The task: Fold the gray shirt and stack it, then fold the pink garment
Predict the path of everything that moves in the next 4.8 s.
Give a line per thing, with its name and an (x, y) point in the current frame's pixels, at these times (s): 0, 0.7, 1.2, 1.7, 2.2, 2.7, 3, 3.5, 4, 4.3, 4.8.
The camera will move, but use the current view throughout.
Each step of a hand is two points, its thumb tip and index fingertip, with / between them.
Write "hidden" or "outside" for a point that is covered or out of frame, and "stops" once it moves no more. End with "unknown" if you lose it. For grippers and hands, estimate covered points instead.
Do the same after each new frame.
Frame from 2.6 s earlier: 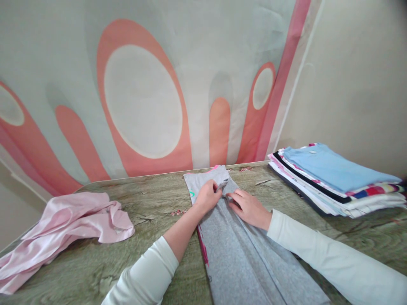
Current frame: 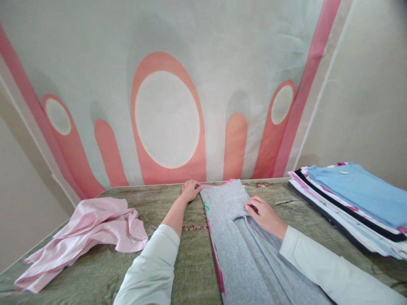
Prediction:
gray shirt with pink trim: (245, 246) (242, 246) (242, 246) (247, 252) (229, 250) (231, 253) (229, 250) (229, 247) (231, 252) (231, 253) (226, 256)
left hand: (202, 187)/(200, 187) (199, 183)/(198, 182) (216, 197)/(211, 188) (234, 212)/(230, 198) (223, 222)/(227, 205) (252, 247)/(246, 221) unknown
right hand: (248, 207)/(246, 210) (248, 207)/(245, 209) (248, 207)/(245, 209) (252, 201)/(248, 201) (242, 214)/(235, 203) (243, 214)/(236, 206) (249, 197)/(247, 188) (246, 193)/(251, 194) (250, 189)/(249, 187) (246, 189)/(242, 185) (227, 208)/(221, 200)

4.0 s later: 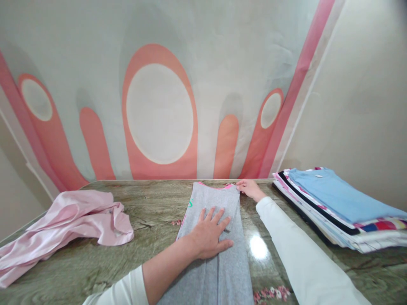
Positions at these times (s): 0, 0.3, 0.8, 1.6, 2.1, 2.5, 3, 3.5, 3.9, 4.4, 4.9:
gray shirt with pink trim: (215, 246) (214, 247) (210, 249) (212, 254) (204, 256) (198, 251) stops
left hand: (234, 244)/(232, 219) (235, 244)/(232, 220) (207, 210)/(206, 201) (210, 236)/(212, 219) (218, 220)/(219, 217) (244, 213)/(235, 199) stops
right hand: (237, 188)/(236, 186) (233, 187)/(230, 184) (214, 205)/(209, 197) (230, 212)/(233, 204) (248, 206)/(242, 202) (242, 199)/(235, 192) (240, 196)/(235, 193) (240, 194)/(235, 194) (241, 192)/(235, 191) (242, 189)/(237, 188) (240, 207)/(235, 196)

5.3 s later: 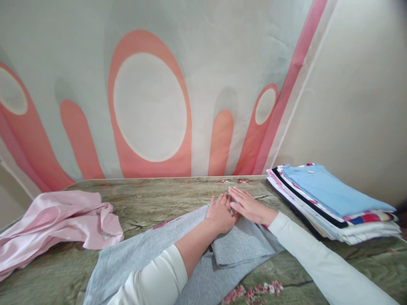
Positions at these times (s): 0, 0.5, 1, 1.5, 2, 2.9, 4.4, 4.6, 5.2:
gray shirt with pink trim: (191, 252) (189, 251) (189, 259) (194, 262) (216, 245) (219, 250) (220, 250) (219, 249) (219, 239)
left hand: (239, 212)/(232, 197) (231, 217)/(221, 200) (183, 222)/(191, 208) (178, 249)/(184, 226) (210, 279)/(200, 248) (222, 222)/(225, 210) (226, 223)/(231, 212) (228, 226)/(232, 214) (199, 185)/(203, 179)
right hand: (233, 204)/(229, 190) (234, 203)/(233, 192) (234, 248)/(228, 224) (240, 237)/(229, 217) (229, 190)/(228, 180) (234, 210)/(226, 204) (233, 206)/(229, 197) (234, 197)/(232, 189) (230, 186)/(232, 184)

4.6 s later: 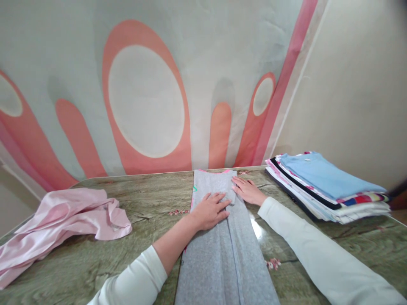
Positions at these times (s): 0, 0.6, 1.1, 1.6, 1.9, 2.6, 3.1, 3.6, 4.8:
gray shirt with pink trim: (221, 235) (221, 226) (221, 229) stops
left hand: (228, 213)/(233, 203) (200, 178)/(203, 173) (199, 175)/(198, 173) (198, 171)/(199, 170) (200, 172)/(199, 171) (199, 172)/(199, 171) (196, 168)/(199, 167) (198, 173)/(194, 169) (196, 191)/(194, 192)
right hand: (234, 188)/(231, 180) (230, 177)/(231, 175) (230, 178)/(233, 177) (230, 175)/(230, 171) (231, 177)/(229, 171) (233, 177)/(232, 177) (231, 173)/(230, 174) (231, 175)/(233, 172) (223, 185)/(223, 180)

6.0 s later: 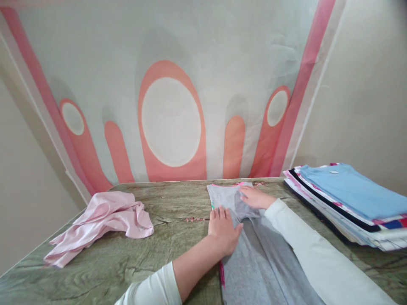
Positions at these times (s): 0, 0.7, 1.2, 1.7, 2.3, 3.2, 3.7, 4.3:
gray shirt with pink trim: (253, 242) (251, 243) (252, 246) (254, 246) (253, 251) (254, 252) (241, 241) (238, 237)
left hand: (240, 223)/(230, 212) (209, 187)/(208, 188) (210, 188)/(207, 191) (214, 189)/(216, 187) (229, 200)/(225, 190) (237, 212)/(234, 199) unknown
right hand: (241, 198)/(236, 192) (221, 212)/(218, 200) (221, 213)/(216, 203) (219, 221)/(214, 207) (236, 198)/(236, 189) (249, 208)/(245, 196) (248, 213)/(243, 199) (285, 281)/(265, 245)

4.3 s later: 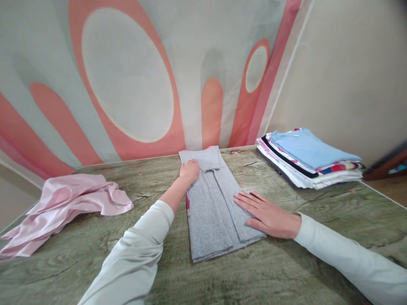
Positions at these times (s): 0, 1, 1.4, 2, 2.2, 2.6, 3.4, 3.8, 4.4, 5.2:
gray shirt with pink trim: (214, 199) (214, 200) (215, 200) (216, 200) (216, 202) (216, 205) (217, 207) (218, 208) (215, 211) (212, 200)
left hand: (201, 167)/(201, 162) (212, 240)/(211, 232) (196, 269)/(195, 264) (194, 266)/(194, 263) (195, 267)/(194, 268) (188, 271)/(188, 275) (201, 301)/(203, 267) (201, 283)/(201, 270) unknown
right hand: (248, 223)/(235, 201) (265, 247)/(253, 238) (278, 239)/(274, 237) (278, 241)/(278, 243) (280, 243)/(279, 245) (277, 253)/(276, 252) (230, 204)/(221, 182) (222, 182)/(217, 171) (216, 176)/(213, 168) (218, 157)/(219, 150)

